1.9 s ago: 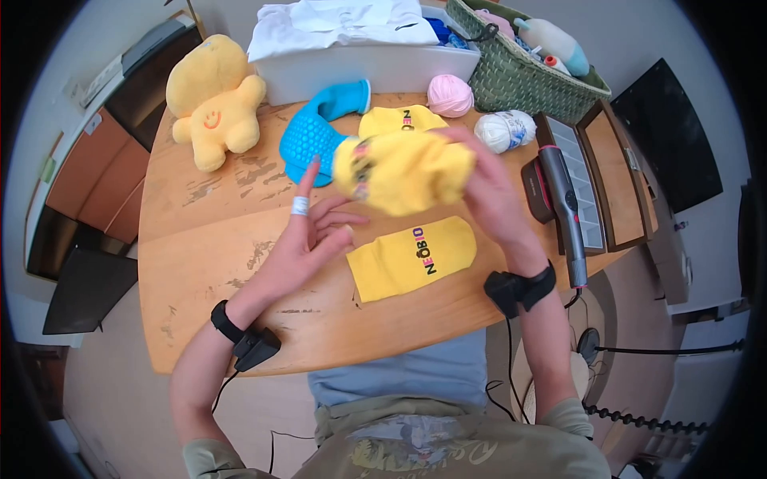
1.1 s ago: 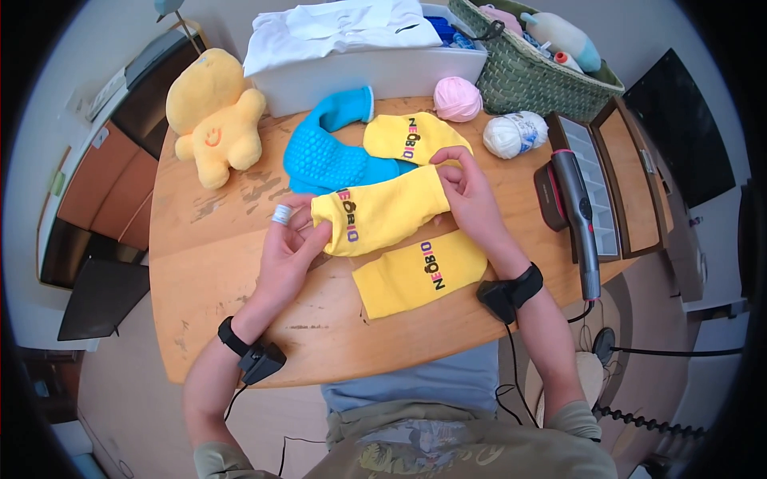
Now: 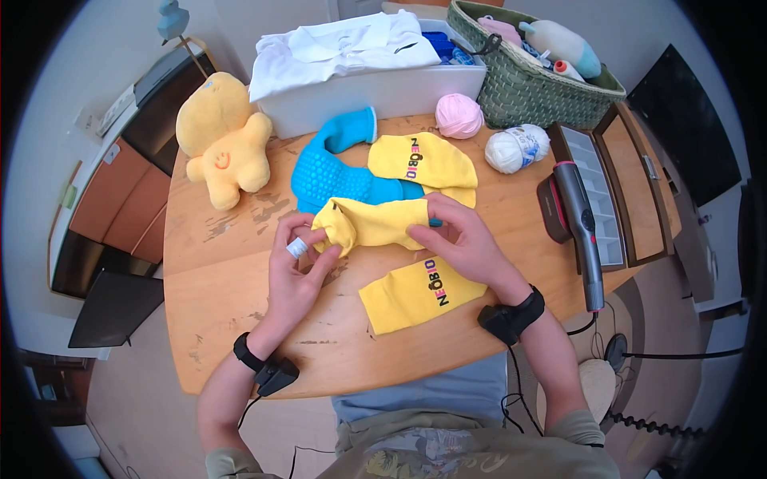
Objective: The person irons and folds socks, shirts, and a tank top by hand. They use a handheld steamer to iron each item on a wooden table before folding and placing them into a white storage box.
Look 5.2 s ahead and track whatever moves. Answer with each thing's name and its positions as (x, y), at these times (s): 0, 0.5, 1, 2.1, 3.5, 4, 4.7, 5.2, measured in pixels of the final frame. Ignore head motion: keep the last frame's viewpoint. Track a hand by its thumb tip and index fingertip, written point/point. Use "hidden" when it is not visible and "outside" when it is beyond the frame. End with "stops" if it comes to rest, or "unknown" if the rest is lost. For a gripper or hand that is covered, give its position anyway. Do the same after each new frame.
yellow sock with logo: (422, 293) (422, 293) (422, 293) (422, 293) (406, 283) (407, 284) (408, 293) (408, 293)
yellow sock with logo: (374, 224) (430, 199) (397, 229) (348, 226) (317, 246) stops
yellow sock with logo: (421, 158) (421, 158) (421, 158) (421, 158) (491, 167) (505, 172) (500, 188) (493, 214)
yellow sock with logo: (459, 194) (459, 194) (459, 194) (459, 194) (459, 194) (441, 166) (433, 278) (394, 332)
left hand: (338, 254)/(329, 238) (313, 241)/(302, 242) (344, 255)/(343, 227) (282, 228)/(271, 211) (359, 288)/(378, 280) (336, 305)/(378, 279) (357, 277)/(372, 264) (350, 274)/(373, 245)
right hand: (409, 230)/(420, 229) (479, 170)/(467, 175) (442, 223)/(423, 209) (415, 269)/(422, 259) (511, 168)/(508, 147) (474, 181)/(482, 168) (456, 249)/(452, 187) (423, 338)/(401, 349)

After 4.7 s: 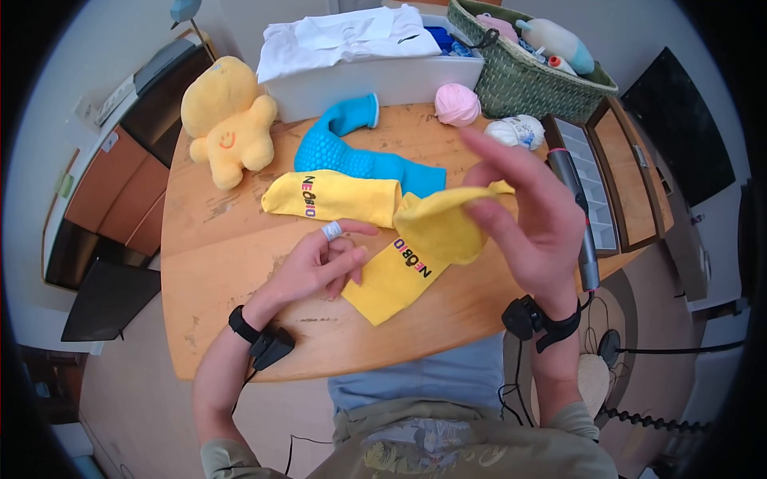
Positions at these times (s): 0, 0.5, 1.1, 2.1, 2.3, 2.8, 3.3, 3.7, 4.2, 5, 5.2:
yellow sock with logo: (399, 274) (399, 274) (399, 274) (399, 274) (399, 274) (399, 274) (399, 274) (409, 268) (419, 278) (405, 334) (397, 275)
yellow sock with logo: (499, 161) (496, 171) (496, 171) (496, 171) (496, 171) (496, 171) (498, 175) (461, 192) (499, 233) (420, 264) (422, 264)
yellow sock with logo: (446, 220) (408, 274) (411, 239) (398, 206) (343, 207) (324, 230) stops
left hand: (360, 250)/(374, 239) (355, 245)/(375, 221) (329, 227)/(326, 200) (367, 313)/(396, 277) (369, 321)/(399, 261) (368, 291)/(393, 261) (370, 292)/(382, 281) (374, 316)/(392, 295) (394, 334)/(418, 330) (383, 319)/(372, 322) (376, 301)/(360, 305)
right hand: (463, 204)/(459, 143) (438, 279)/(418, 287) (512, 227)/(500, 226) (441, 152)/(424, 128) (317, 142)/(291, 135) (383, 156)/(380, 141) (496, 166)/(508, 167) (515, 201)/(513, 154) (529, 224)/(538, 213) (434, 295)/(443, 267) (416, 329)/(423, 313)

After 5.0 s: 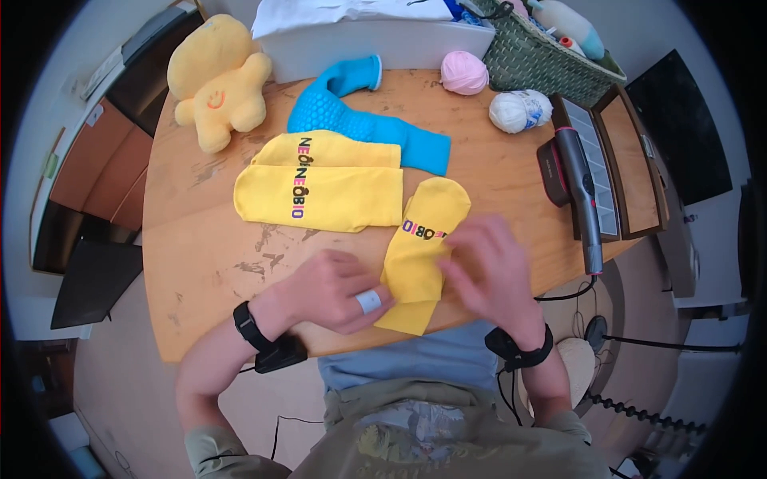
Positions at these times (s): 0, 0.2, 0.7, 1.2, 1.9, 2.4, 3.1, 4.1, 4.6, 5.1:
yellow sock with logo: (407, 311) (401, 246) (401, 246) (401, 246) (401, 246) hidden hidden (416, 299) (416, 293) (415, 292)
yellow sock with logo: (425, 235) (427, 235) (427, 254) (428, 254) (428, 259) (422, 256) (426, 255) stops
left hand: (383, 294)/(371, 297) (376, 274)/(359, 278) (382, 284)/(367, 280) (386, 306)/(387, 295) (389, 302)/(406, 278) (391, 309)/(390, 291) (389, 327)/(393, 305) (397, 299)/(396, 288) (402, 298)/(405, 278) (401, 288)/(405, 278)
right hand: (440, 269)/(450, 239) (417, 306)/(426, 288) (403, 331)/(411, 319) (416, 330)/(410, 312) (458, 224)/(464, 205) (447, 207)/(455, 193) (429, 329)/(417, 312) (426, 313)/(426, 292) (430, 302)/(435, 280) (434, 295)/(436, 283)

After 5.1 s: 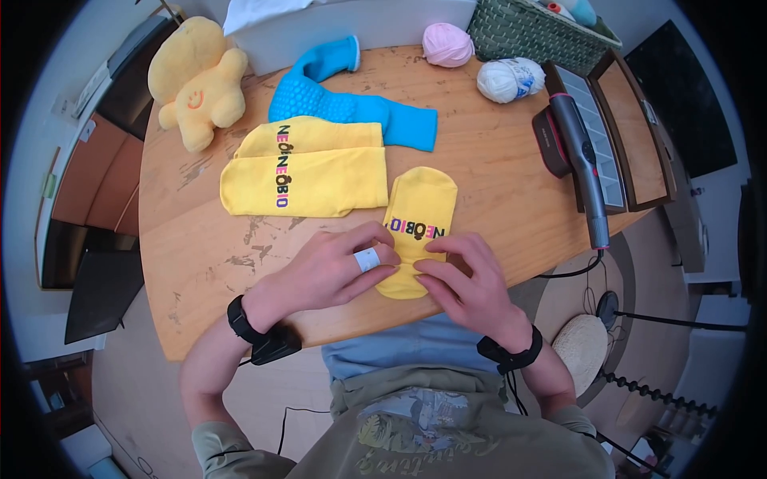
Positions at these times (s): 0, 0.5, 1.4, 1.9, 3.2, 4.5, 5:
yellow sock with logo: (404, 275) (407, 275) (416, 271) (418, 267) (415, 261) (416, 256) (460, 224)
yellow sock with logo: (418, 232) (419, 232) (424, 243) (424, 242) (415, 261) (416, 257) (459, 224)
left hand: (391, 272)/(393, 260) (388, 284)/(390, 265) (401, 281)/(401, 256) (399, 282)/(401, 255) (399, 272)/(402, 235) (397, 272)/(403, 222) (377, 225)/(370, 202)
right hand: (426, 278)/(427, 264) (426, 281)/(425, 259) (434, 277)/(430, 261) (429, 290)/(424, 263) (427, 281)/(426, 247) (418, 282)/(429, 232) (455, 246)/(472, 211)

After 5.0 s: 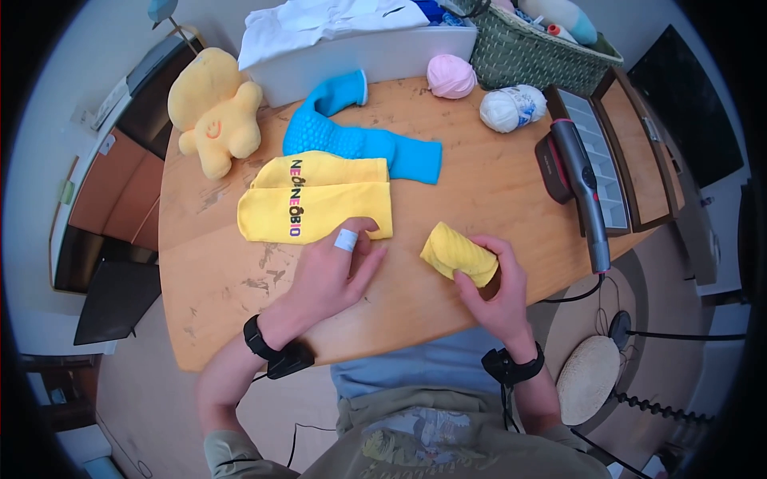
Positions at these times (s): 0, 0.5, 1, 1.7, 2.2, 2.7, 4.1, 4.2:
yellow sock with logo: (459, 254) (461, 253) (472, 242) (432, 284) (433, 276) (426, 290) (433, 279) (441, 267)
yellow sock with logo: (459, 254) (461, 253) (472, 242) (432, 284) (433, 276) (426, 290) (433, 279) (441, 267)
yellow sock with logo: (314, 211) (309, 212) (349, 228) (344, 228) (345, 228) (349, 230) stops
left hand: (381, 255)/(375, 234) (382, 221)/(362, 218) (405, 278)/(388, 276) (407, 277)/(398, 265) (398, 275)/(396, 262) (398, 265)/(386, 268) (407, 284)/(393, 284) (408, 284)/(395, 284)
right hand: (455, 275)/(472, 242) (458, 273)/(474, 242) (469, 264)/(488, 234) (442, 312)/(443, 262) (438, 299)/(449, 266) (441, 308)/(433, 281) (431, 290)/(430, 264) (441, 277)/(440, 251)

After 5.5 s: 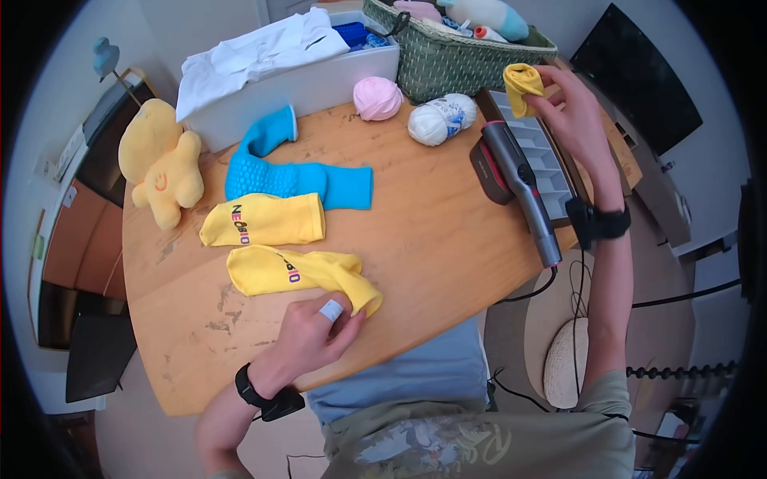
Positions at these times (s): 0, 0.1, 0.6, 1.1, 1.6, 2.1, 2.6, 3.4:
yellow sock with logo: (523, 87) (522, 80) (502, 98) (498, 98) (489, 105) stops
yellow sock with logo: (523, 87) (522, 80) (502, 98) (498, 98) (489, 105) stops
yellow sock with logo: (304, 272) (304, 272) (304, 273) (305, 274) (294, 267) (291, 262) (324, 257) (269, 280)
left hand: (361, 316)/(343, 322) (362, 318)/(344, 323) (364, 322)/(346, 324) (365, 322)/(347, 323) (348, 302)/(332, 309) (329, 292)/(335, 273) (265, 256)/(248, 250) (194, 266)/(199, 255)
right hand: (530, 101)/(531, 75) (532, 86)/(527, 66) (518, 94)/(513, 88) (519, 104)/(512, 102) (471, 77)/(461, 63) (355, 269)/(346, 234) (393, 246)/(396, 234) (328, 262)/(343, 264)

